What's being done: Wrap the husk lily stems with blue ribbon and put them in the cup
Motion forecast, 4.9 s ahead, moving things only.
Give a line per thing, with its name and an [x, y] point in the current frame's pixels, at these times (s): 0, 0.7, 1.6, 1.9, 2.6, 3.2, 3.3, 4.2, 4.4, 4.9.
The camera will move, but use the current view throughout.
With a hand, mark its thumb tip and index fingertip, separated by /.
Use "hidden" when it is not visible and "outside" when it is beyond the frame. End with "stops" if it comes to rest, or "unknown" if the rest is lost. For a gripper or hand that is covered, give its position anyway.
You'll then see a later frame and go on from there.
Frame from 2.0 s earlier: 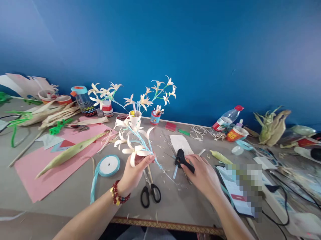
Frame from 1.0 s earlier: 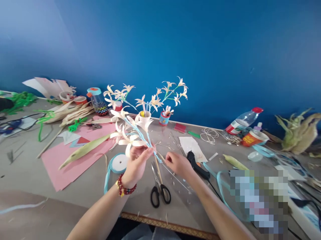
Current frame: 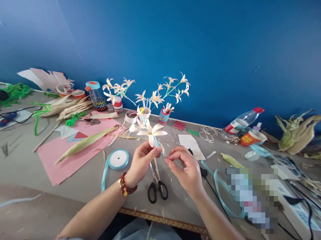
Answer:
husk lily bunch with blue-wrapped stems: [149, 133] [149, 134] [144, 134] [143, 134] [143, 133] [145, 134] [145, 135] [144, 131] [144, 131] [148, 132]
thin corn husk strip: [164, 151] [167, 141] [162, 141] [162, 141] [162, 142] [165, 140] [165, 141] [175, 152] [177, 141] [171, 144]
right hand: [167, 158]/[171, 163] [168, 159]/[170, 161] [166, 163]/[165, 161] [164, 163]/[166, 164] [164, 174]/[166, 167] [168, 154]/[168, 163] [168, 155]/[168, 164] [178, 157]/[177, 166] [178, 153]/[180, 158] [172, 157]/[177, 152]

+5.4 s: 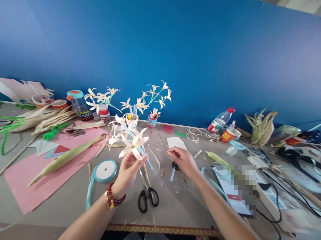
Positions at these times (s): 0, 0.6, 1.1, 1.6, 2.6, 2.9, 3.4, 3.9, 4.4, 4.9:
husk lily bunch with blue-wrapped stems: [131, 139] [133, 142] [138, 142] [139, 142] [142, 140] [143, 140] [146, 141] [150, 146] [143, 145] [142, 142]
left hand: [146, 156]/[145, 156] [148, 157]/[146, 159] [149, 158]/[147, 159] [151, 156]/[149, 157] [152, 156]/[147, 159] [152, 156]/[148, 159] [154, 158]/[149, 161] [158, 163]/[154, 166] [154, 162]/[154, 166] [152, 161]/[154, 165]
right hand: [168, 153]/[168, 156] [172, 153]/[171, 160] [166, 155]/[168, 165] [165, 159]/[164, 169] [153, 172]/[155, 169] [154, 169]/[156, 170] [155, 166]/[156, 172] [155, 167]/[160, 174] [154, 171]/[159, 178] [157, 170]/[157, 177]

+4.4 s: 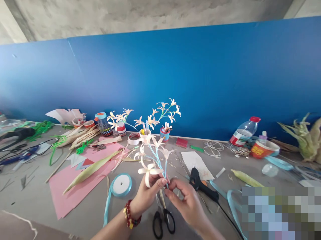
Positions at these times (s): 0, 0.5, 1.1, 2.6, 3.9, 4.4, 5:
husk lily bunch with blue-wrapped stems: [154, 160] [153, 157] [153, 161] [162, 169] [155, 168] [153, 156] [145, 119]
left hand: [166, 179]/[166, 184] [163, 177]/[166, 183] [164, 180]/[165, 185] [163, 194]/[164, 202] [160, 185]/[164, 186] [157, 174]/[155, 172] [149, 143]/[145, 144]
right hand: [166, 189]/[172, 198] [169, 188]/[170, 197] [171, 185]/[167, 198] [171, 170]/[172, 172] [177, 192]/[176, 203] unknown

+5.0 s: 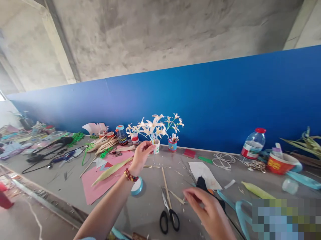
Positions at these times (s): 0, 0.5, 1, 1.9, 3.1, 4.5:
husk lily bunch with blue-wrapped stems: [153, 128] [162, 130] [171, 128] [221, 119] [214, 120] [259, 129]
left hand: [156, 145]/[153, 147] [168, 144]/[164, 146] [172, 145]/[169, 145] [170, 164]/[170, 169] [176, 159]/[174, 162] [140, 151]/[138, 159]
right hand: [186, 194]/[183, 196] [168, 148]/[167, 147] [169, 149]/[170, 146] [201, 136]/[203, 134] [191, 134]/[195, 134] [224, 139]/[230, 143]

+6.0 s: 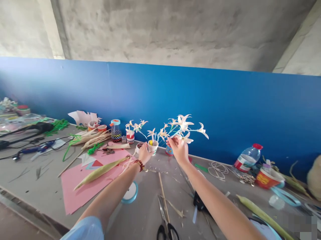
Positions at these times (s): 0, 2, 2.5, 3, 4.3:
husk lily bunch with blue-wrapped stems: [185, 129] [181, 140] [181, 137] [182, 135] [168, 136]
husk lily sprig with long green-blue stem: [170, 127] [200, 137] [199, 134] [197, 131] [191, 129]
left hand: [154, 152]/[149, 142] [154, 154]/[152, 147] stops
right hand: [167, 139]/[170, 140] [178, 139]/[180, 142] unknown

